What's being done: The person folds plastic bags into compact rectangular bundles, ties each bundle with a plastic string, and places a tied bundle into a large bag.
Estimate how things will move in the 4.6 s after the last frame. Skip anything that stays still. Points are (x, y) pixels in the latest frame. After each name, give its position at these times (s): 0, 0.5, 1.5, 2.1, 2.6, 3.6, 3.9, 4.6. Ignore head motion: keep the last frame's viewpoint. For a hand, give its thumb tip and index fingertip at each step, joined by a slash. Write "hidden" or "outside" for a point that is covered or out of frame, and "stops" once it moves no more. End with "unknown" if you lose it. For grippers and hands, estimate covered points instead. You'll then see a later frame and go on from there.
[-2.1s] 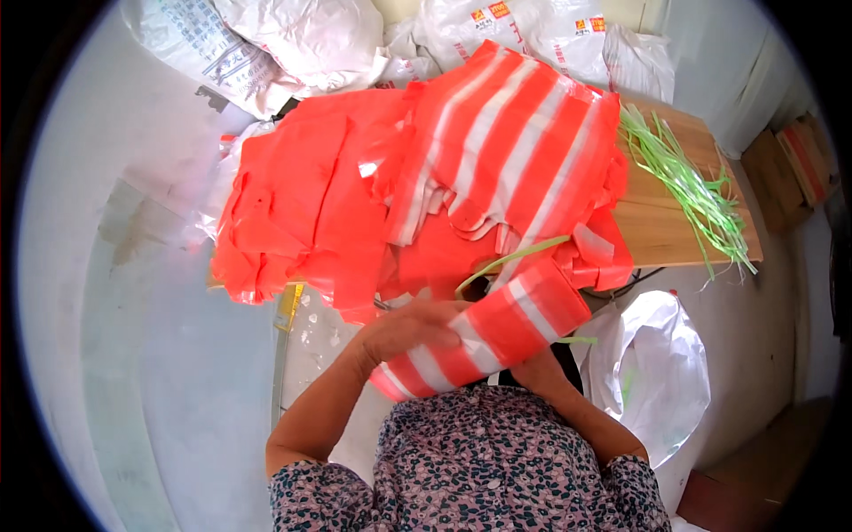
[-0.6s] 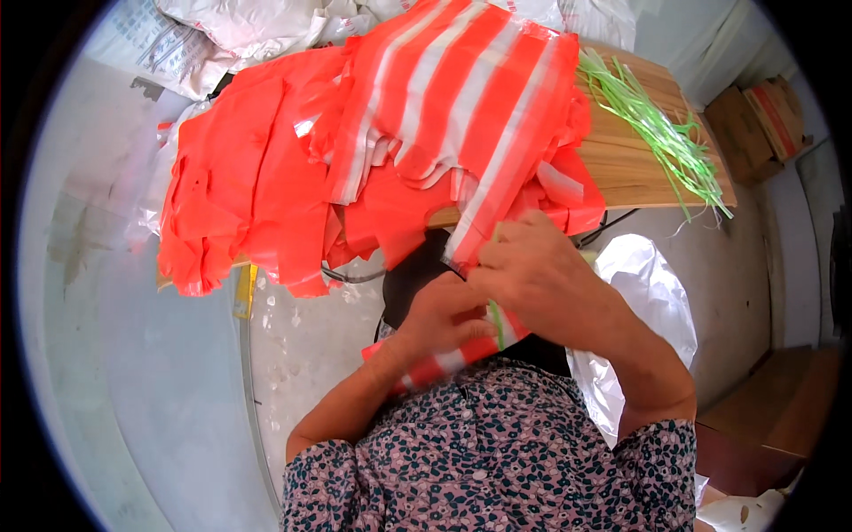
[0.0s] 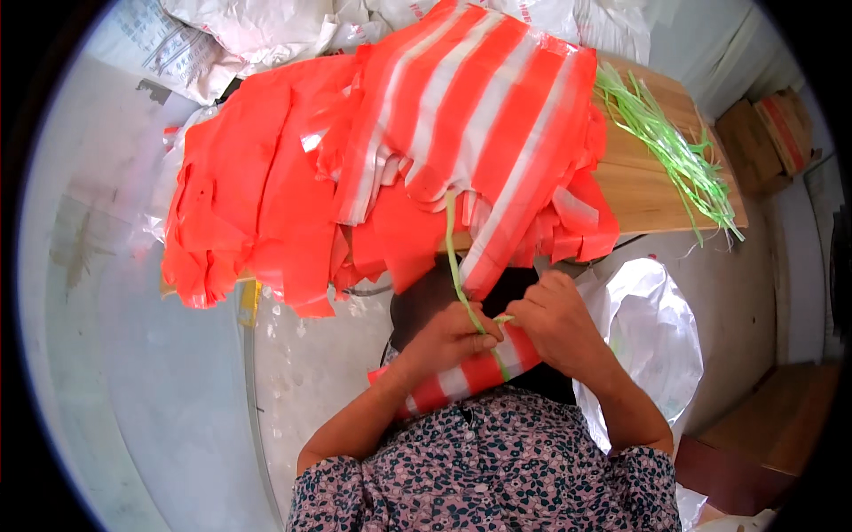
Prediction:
folded red-and-white striped bag bundle: (482, 364) (496, 346) (486, 348) (489, 350) (487, 352) (498, 325) (495, 331) (496, 324)
green plastic string: (479, 322) (468, 345) (478, 345) (499, 326) (478, 346) (495, 350) (496, 359) (503, 344)
left hand: (492, 344)/(494, 339) (487, 363)/(494, 358) (465, 335)/(454, 332) (487, 352)/(491, 347) (488, 352)/(489, 352) (488, 355)/(500, 339) (483, 357)/(493, 337) (490, 347)/(498, 330)
right hand: (518, 324)/(511, 315) (502, 385)/(496, 376) (504, 374)/(516, 374) (500, 360)/(508, 356) (497, 346)/(497, 328) (500, 341)/(491, 324) (499, 343)/(492, 327) (517, 327)/(512, 314)

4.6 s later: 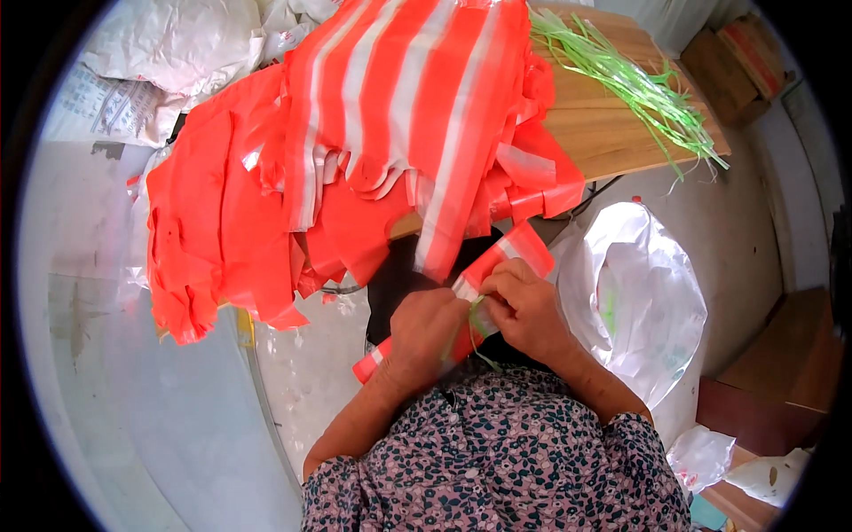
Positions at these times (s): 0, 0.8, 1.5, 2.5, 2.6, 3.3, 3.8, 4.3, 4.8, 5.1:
folded red-and-white striped bag bundle: (466, 299) (467, 308) (463, 311) (485, 343) (487, 341) (489, 356) (482, 350) (474, 322) stops
green plastic string: (477, 319) (471, 310) (472, 308) (505, 348) (504, 354) (504, 369) (501, 352) (490, 317) (490, 315) (486, 321)
left hand: (464, 324)/(467, 306) (454, 322)/(450, 322) (415, 328)/(401, 298) (472, 346)/(463, 329) (470, 348)/(465, 326) (486, 356)/(484, 353) (461, 325)/(451, 326) (436, 295)/(426, 292) (479, 372)/(488, 341) (466, 365)/(475, 343)
right hand: (490, 298)/(481, 286) (504, 292)/(493, 285) (522, 276)/(517, 263) (532, 321)/(529, 289) (517, 341)/(510, 314) (509, 354)/(509, 348) (515, 314)/(522, 311) (517, 276)/(522, 273) (487, 289)/(488, 279) (495, 297)/(496, 290)

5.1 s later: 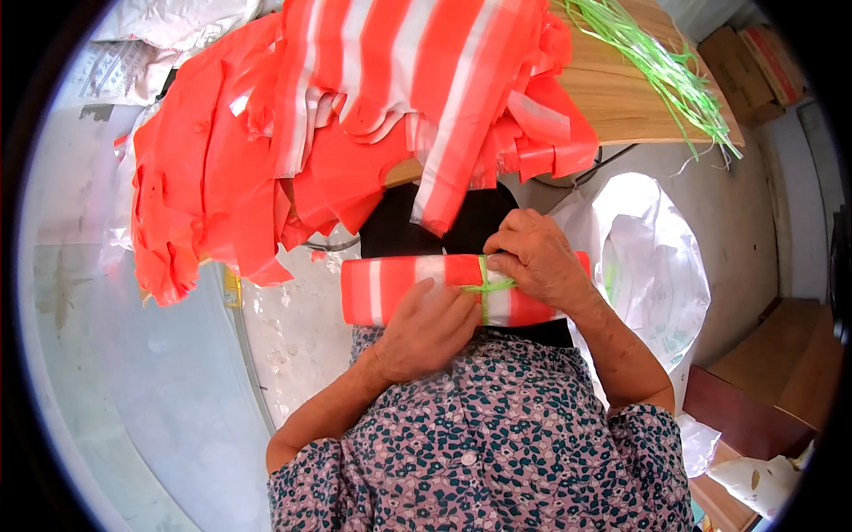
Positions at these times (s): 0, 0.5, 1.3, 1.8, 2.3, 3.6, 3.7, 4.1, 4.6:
folded red-and-white striped bag bundle: (466, 289) (454, 287) (448, 290) (449, 289) (448, 289) (442, 274) (444, 273) (452, 274) (458, 271)
green plastic string: (485, 286) (470, 288) (465, 295) (468, 300) (469, 309) (442, 270) (453, 269) (461, 266) (469, 270)
left hand: (460, 333)/(472, 309) (438, 347)/(430, 337) (466, 308)/(455, 316) (445, 341)/(440, 332) (441, 322)/(433, 294) (431, 278)/(410, 237) (427, 277)/(404, 235) (368, 263)/(351, 241) (349, 261)/(329, 235)
right hand: (495, 261)/(497, 252) (508, 258)/(504, 248) (479, 277)/(479, 276) (493, 256)/(488, 246) (495, 265)/(495, 259) (453, 315)/(450, 248) (461, 318)/(464, 247) (517, 281)/(542, 224) (555, 239)/(554, 225)

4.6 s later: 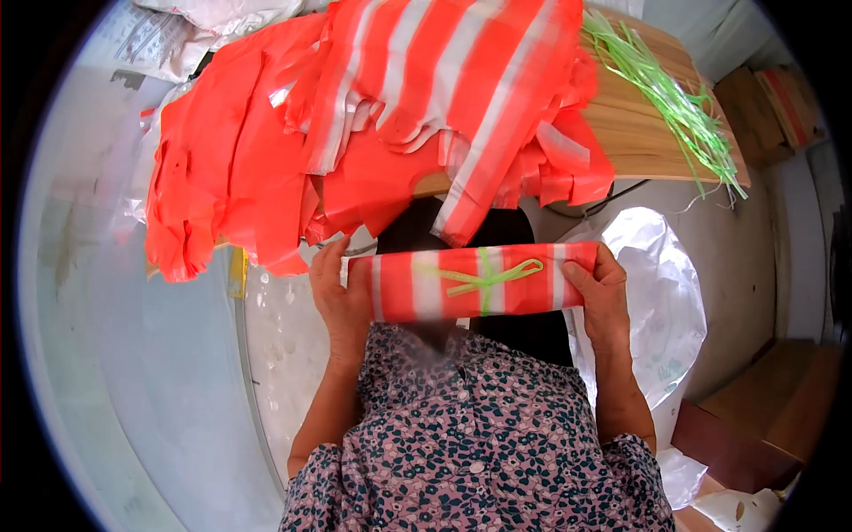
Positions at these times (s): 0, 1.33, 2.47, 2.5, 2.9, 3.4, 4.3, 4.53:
folded red-and-white striped bag bundle: (474, 282) (471, 268) (459, 275) (459, 275) (458, 277) (666, 223) (653, 308) (633, 315)
green plastic string: (485, 282) (479, 248) (461, 260) (461, 260) (462, 263) (490, 298) (619, 326) (595, 318)
left hand: (369, 261)/(352, 233) (469, 298)/(485, 249) (428, 293)/(423, 238) (427, 295)/(419, 238) (369, 270)/(354, 251) (394, 307)/(358, 249) (545, 154)/(546, 127) (540, 150)/(541, 125)
right hand: (568, 262)/(567, 248) (554, 234)/(551, 221) (492, 299)/(506, 236) (495, 299)/(511, 236) (477, 263)/(480, 219) (506, 302)/(494, 256) (621, 327)/(623, 324) (595, 324)/(597, 322)

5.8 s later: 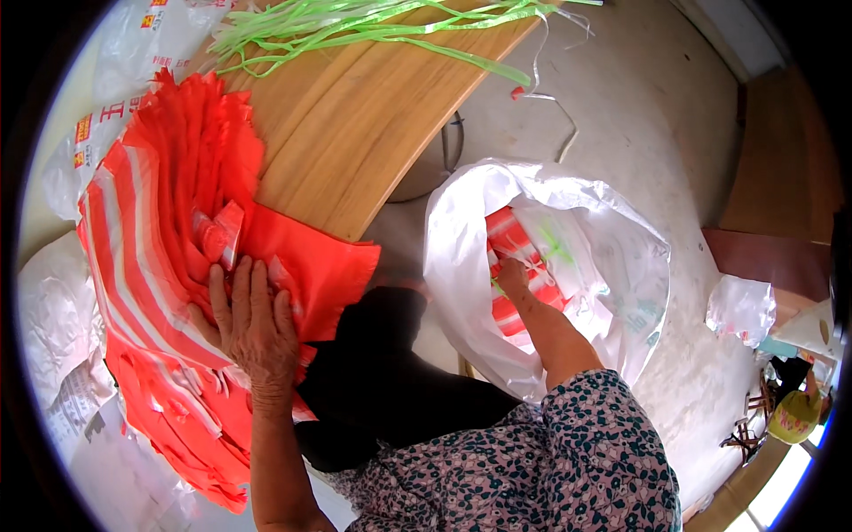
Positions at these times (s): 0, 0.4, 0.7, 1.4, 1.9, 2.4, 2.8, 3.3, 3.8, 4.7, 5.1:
folded red-and-white striped bag bundle: (520, 270) (519, 270) (499, 280) stops
loose batch of red-and-white striped bags: (137, 266) (137, 266) (137, 266) (131, 353) (138, 348) (155, 299) (146, 295) (142, 327) (137, 342) (138, 347) (131, 357)
left hand: (271, 290)/(253, 263) (277, 289)/(254, 264) (291, 283)/(268, 261) (292, 323)/(275, 317) (183, 372)/(199, 353) (194, 372)/(202, 356) (241, 376)/(238, 373) (229, 378)/(223, 376) (230, 379)/(215, 372) (228, 378)/(218, 372) (228, 373)/(222, 366)
right hand: (499, 271)/(497, 262) (482, 275)/(481, 249) (476, 264)/(478, 242) (516, 219)/(511, 201) (228, 294)/(211, 251) (190, 140)/(194, 121) (113, 113)/(122, 104) (91, 204)/(81, 192) (232, 358)/(219, 354) (178, 328)/(180, 317) (163, 357)/(156, 349)

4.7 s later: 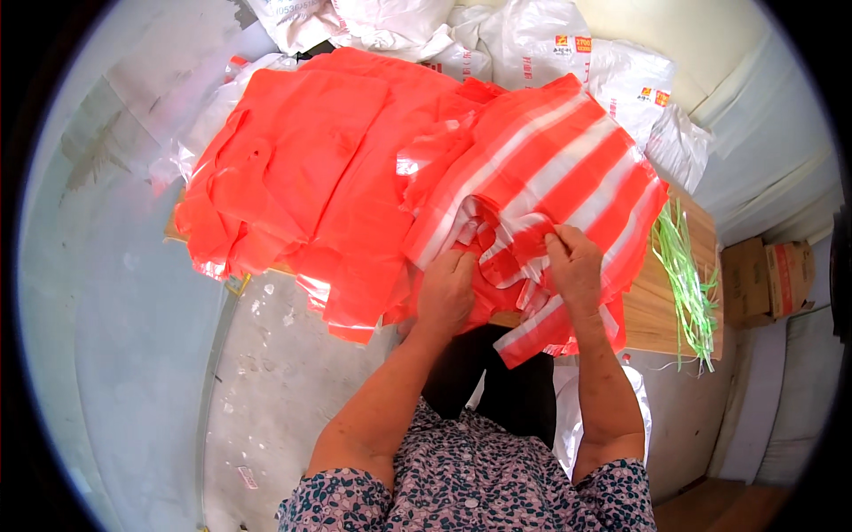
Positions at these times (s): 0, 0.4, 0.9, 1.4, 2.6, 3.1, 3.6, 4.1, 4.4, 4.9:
loose batch of red-and-white striped bags: (549, 193) (555, 191) (564, 201) (569, 213) (660, 133) (651, 197) (634, 217) (606, 230) (622, 227) (545, 210)
left hand: (468, 272)/(473, 260) (470, 270)/(473, 261) (485, 240)/(498, 236) (492, 270)/(487, 263) (524, 218)/(485, 148) (612, 146)/outside (714, 164)/(714, 82) (477, 97)/(520, 142) (516, 221)/(519, 212) (554, 105)/(549, 76)
right hand: (551, 236)/(549, 233) (562, 237)/(563, 226) (498, 292)/(496, 274) (514, 322)/(521, 301) (792, 125)/(781, 131) unknown

